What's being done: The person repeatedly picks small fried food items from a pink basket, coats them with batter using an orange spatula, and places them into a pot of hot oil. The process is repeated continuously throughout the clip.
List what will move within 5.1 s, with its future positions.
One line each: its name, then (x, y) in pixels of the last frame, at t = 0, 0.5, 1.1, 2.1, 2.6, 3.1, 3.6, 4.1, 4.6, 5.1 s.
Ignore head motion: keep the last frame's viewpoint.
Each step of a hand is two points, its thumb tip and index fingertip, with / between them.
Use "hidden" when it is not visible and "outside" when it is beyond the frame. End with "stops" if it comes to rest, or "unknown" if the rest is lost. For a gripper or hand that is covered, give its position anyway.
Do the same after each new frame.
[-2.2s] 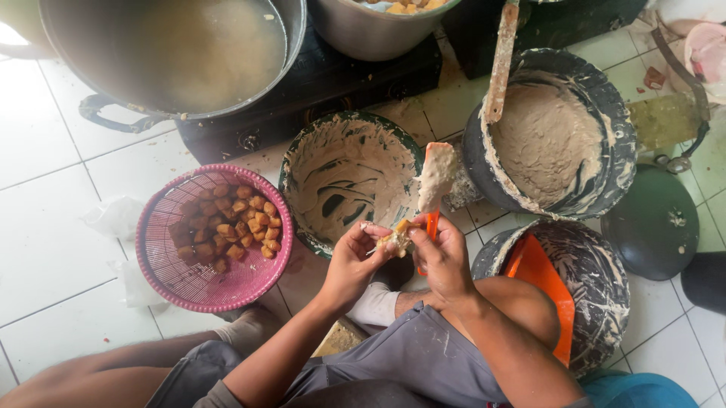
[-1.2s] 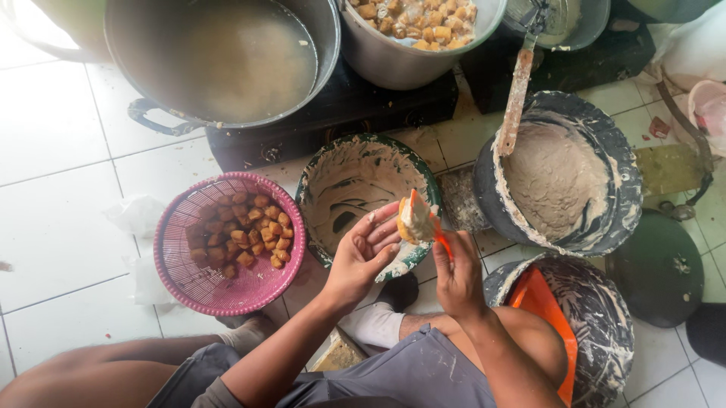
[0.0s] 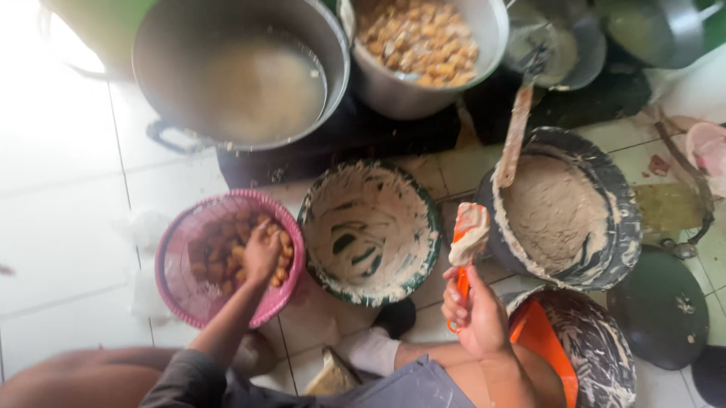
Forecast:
orange spatula: (465, 258) (456, 257) (440, 256) (446, 260) (430, 263) (431, 266) (398, 265) (440, 255) (444, 257) (411, 259)
fried tofu piece: hidden hidden hidden (417, 294) (418, 258) (397, 259) (369, 268) (349, 275) hidden hidden
left hand: (280, 221)/(266, 207) (242, 252)/(236, 233) (239, 232)/(230, 228) (407, 300)/(416, 291) (418, 273)/(419, 261) (411, 269)/(407, 240) (364, 237)/(376, 195) (361, 274)/(350, 260) (337, 176)/(314, 147) (329, 287)/(319, 276)
right hand: (476, 270)/(451, 278) (464, 267)/(444, 275) (444, 271)/(427, 276) (429, 290)/(427, 288) (435, 283)/(419, 281) (438, 284)/(444, 274) (414, 285)/(418, 274) (445, 276)/(428, 278) (451, 272)/(428, 274) (419, 264)/(416, 261)

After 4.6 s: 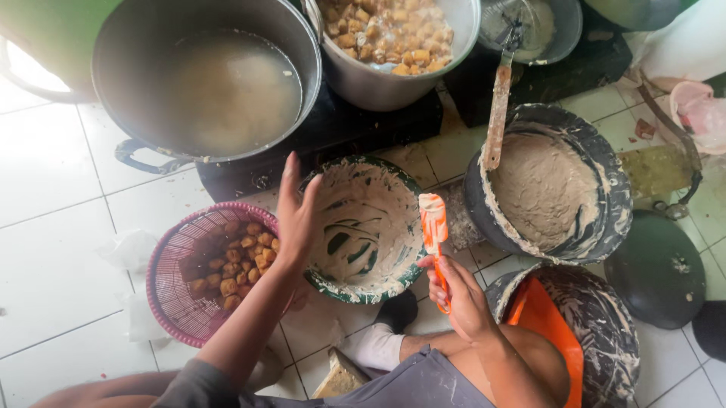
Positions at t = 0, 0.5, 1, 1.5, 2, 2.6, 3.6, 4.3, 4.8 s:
orange spatula: (436, 247) (404, 250) (360, 275) (339, 280) (320, 263) (405, 243) (411, 255) (422, 254) (402, 253)
fried tofu piece: hidden hidden hidden hidden hidden hidden (397, 282) (393, 278) (371, 254)
left hand: (318, 178)/(292, 150) (325, 288)/(315, 278) (320, 297)/(311, 293) (324, 294)/(317, 291) (333, 286)/(322, 280) (244, 293)/(220, 266) (379, 306)/(386, 297) (380, 273)/(383, 275) (375, 265)/(371, 235)
right hand: (444, 261)/(421, 266) (413, 255)/(410, 251) (362, 276)/(366, 279) (326, 275)/(337, 286) (312, 260)/(321, 265) (410, 249)/(397, 253) (402, 291)/(403, 286) (404, 286)/(407, 280) (419, 269)/(414, 266)

